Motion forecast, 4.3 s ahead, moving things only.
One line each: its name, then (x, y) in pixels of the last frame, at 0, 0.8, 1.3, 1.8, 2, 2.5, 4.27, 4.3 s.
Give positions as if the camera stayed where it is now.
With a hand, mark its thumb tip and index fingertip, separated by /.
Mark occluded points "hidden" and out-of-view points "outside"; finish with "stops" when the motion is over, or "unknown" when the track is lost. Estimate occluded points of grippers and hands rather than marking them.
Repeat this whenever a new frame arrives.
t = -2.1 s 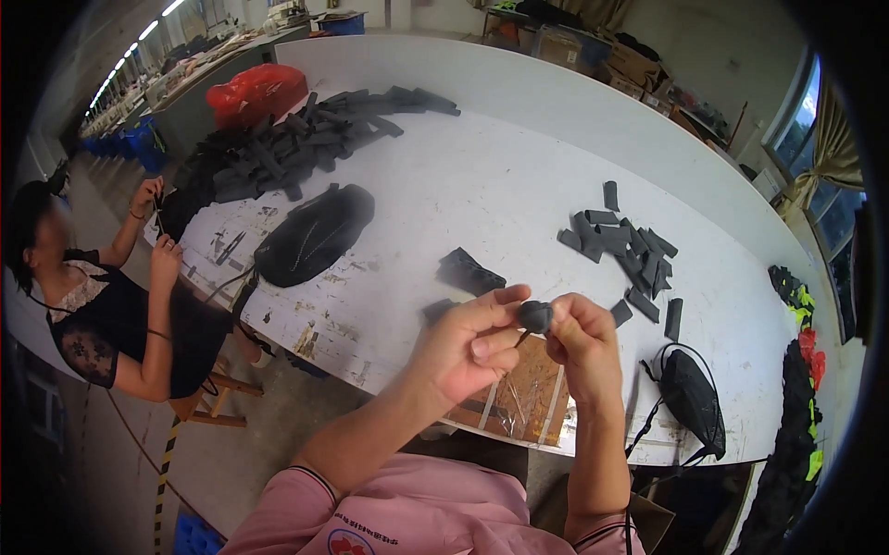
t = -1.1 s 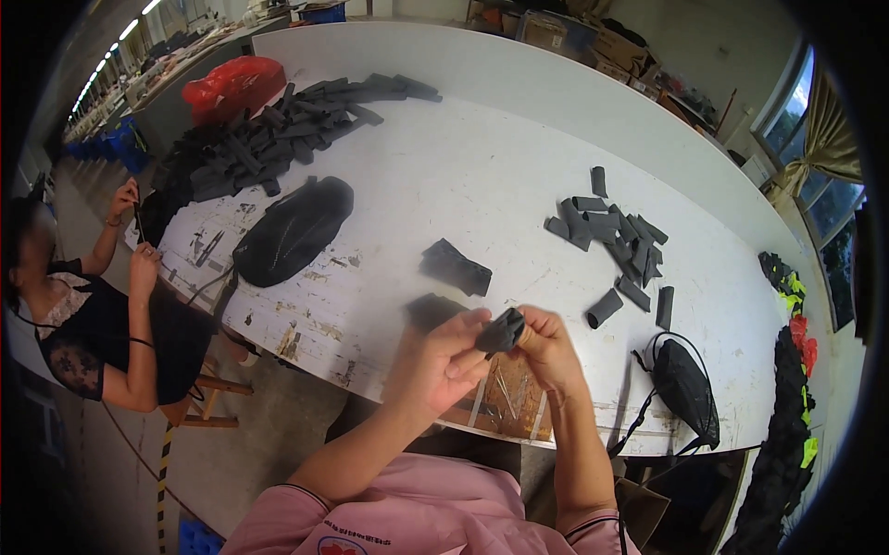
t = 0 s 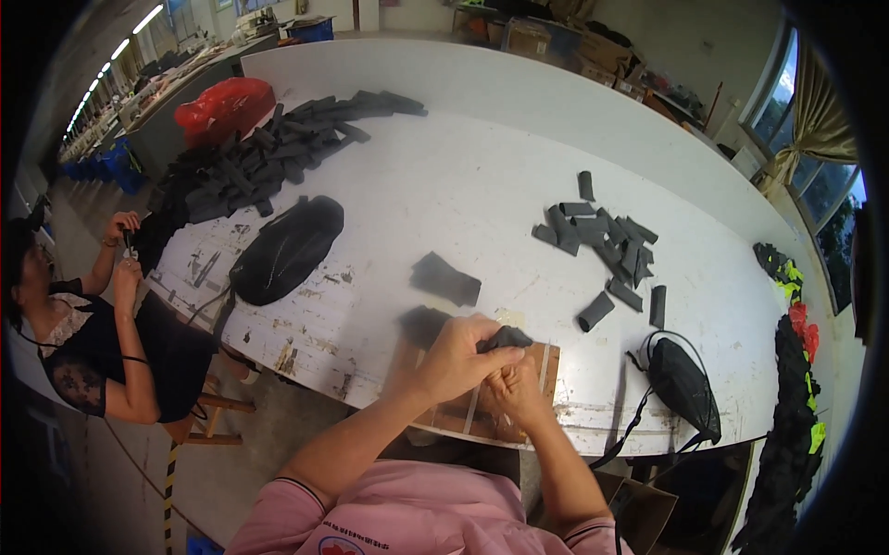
black fabric sleeve: (506, 339) (506, 346) (477, 335) (479, 339) (483, 339) (479, 344) (564, 192) (564, 192)
left hand: (519, 362)/(517, 351) (506, 343)/(516, 338) (450, 304)/(466, 304) (467, 314)/(477, 312) (489, 328)/(500, 320) (489, 333)/(498, 330) (417, 490)/(420, 506) (428, 437)/(432, 449)
right hand: (492, 362)/(494, 374) (480, 361)/(484, 365) (481, 355)/(495, 352) (477, 361)/(487, 358) (478, 360)/(490, 354) (472, 359)/(482, 361) (529, 357)/(534, 363) (527, 356)/(531, 361)

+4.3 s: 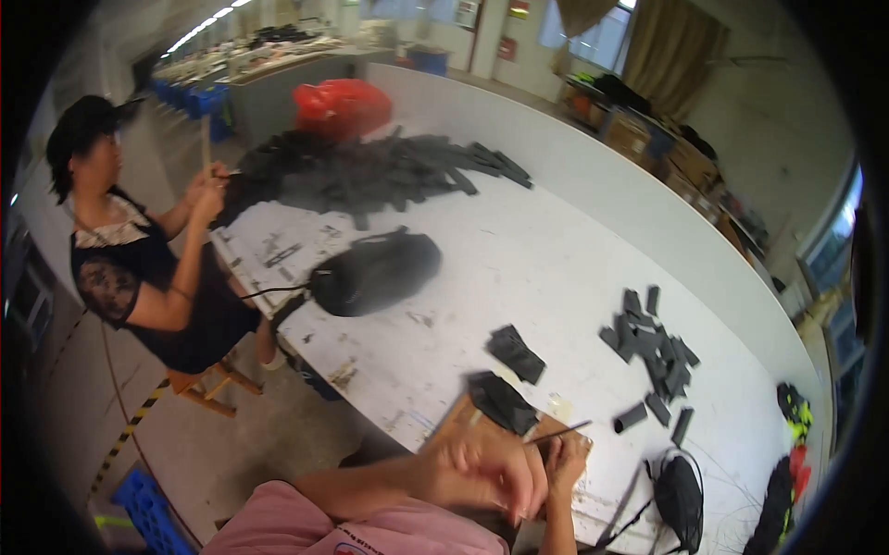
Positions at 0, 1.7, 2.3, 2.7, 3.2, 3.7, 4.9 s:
black fabric sleeve: (517, 355) (466, 357) (470, 363) (469, 364) (468, 364) (452, 349) (528, 482)
left hand: (514, 492)/(514, 502) (456, 342)/(454, 343) (453, 343)/(450, 346) (453, 342)/(448, 347) (451, 340)/(451, 337) (429, 327)/(431, 327) (527, 464)/(535, 451)
right hand: (560, 441)/(562, 446) (547, 432)/(549, 438) (544, 434)/(549, 442) (543, 434)/(548, 442) (545, 435)/(550, 442) (548, 436)/(551, 442) (504, 499)/(497, 498)

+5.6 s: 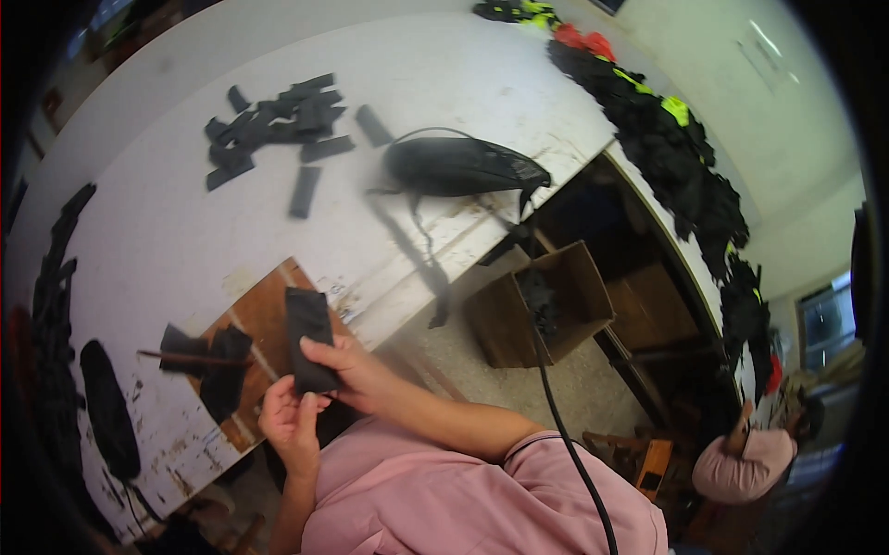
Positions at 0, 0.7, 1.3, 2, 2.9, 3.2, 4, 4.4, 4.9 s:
black fabric sleeve: (310, 340) (316, 348) (330, 349) (316, 354) (266, 392) (266, 393) (256, 402) (302, 407) (287, 386)
left hand: (310, 395)/(299, 377) (316, 393)/(309, 384) (322, 399)/(316, 381) (314, 397)/(313, 386) (299, 404)/(293, 403) (281, 409)/(271, 401) (260, 411)/(244, 396) (301, 434)/(293, 378) (281, 387)/(275, 373)
right hand: (307, 339)/(306, 354) (313, 345)/(312, 358) (323, 348)/(327, 355) (312, 354)/(315, 361) (292, 402)/(288, 388) (298, 408)/(283, 394) (275, 410)/(281, 414) (293, 383)/(292, 384) (289, 372)/(295, 377)

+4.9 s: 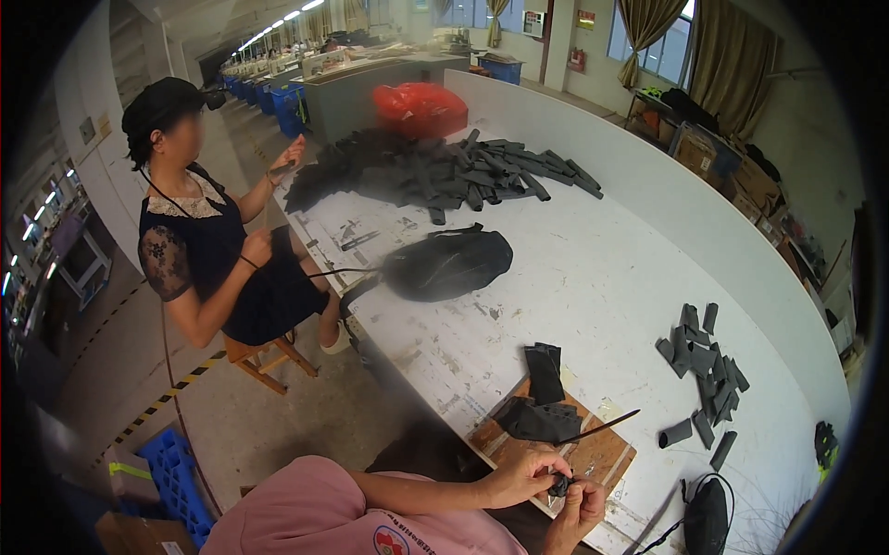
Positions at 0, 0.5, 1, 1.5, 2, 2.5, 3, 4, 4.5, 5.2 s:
black fabric sleeve: (560, 484) (564, 493) (645, 402) (622, 417) (611, 424) (601, 423) (598, 421) (618, 424) (611, 426) (596, 411)
left hand: (557, 480)/(568, 473) (560, 483)/(574, 476) (636, 387)/(644, 384) (605, 413)/(615, 404) (603, 405)/(611, 403) (594, 406)/(604, 406) (586, 413)/(595, 413) (621, 436)/(620, 429) (621, 438)/(612, 429) (590, 371)/(602, 379)
right hand: (575, 486)/(569, 490) (580, 474)/(570, 484) (666, 395)/(654, 408) (635, 414)/(623, 421) (618, 418)/(605, 426) (618, 418)/(603, 431) (612, 423)/(597, 424) (594, 433)/(603, 430) (582, 441)/(579, 449) (592, 431)/(599, 433)

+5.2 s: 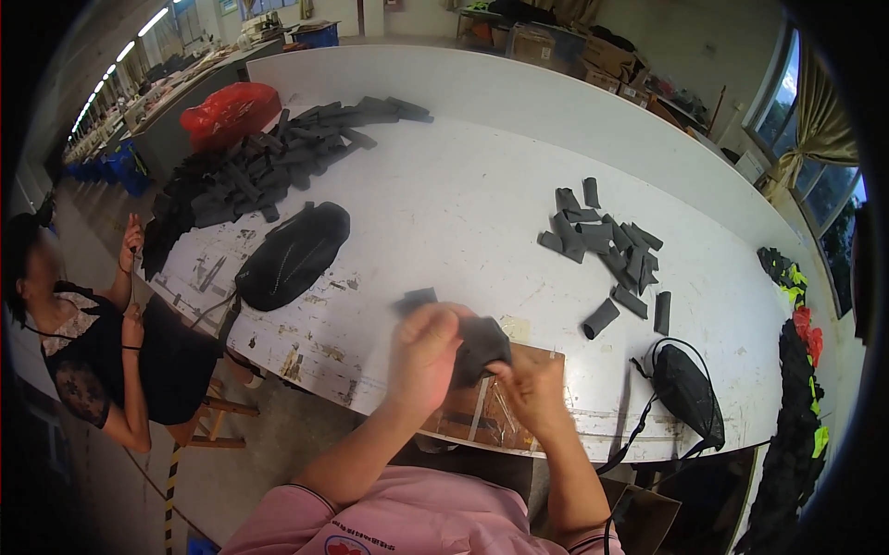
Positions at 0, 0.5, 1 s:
left hand: (445, 315)/(465, 316) (494, 336)/(503, 335) (416, 303)/(400, 296)
right hand: (492, 365)/(503, 362) (488, 364)/(503, 374) (594, 282)/(562, 295)

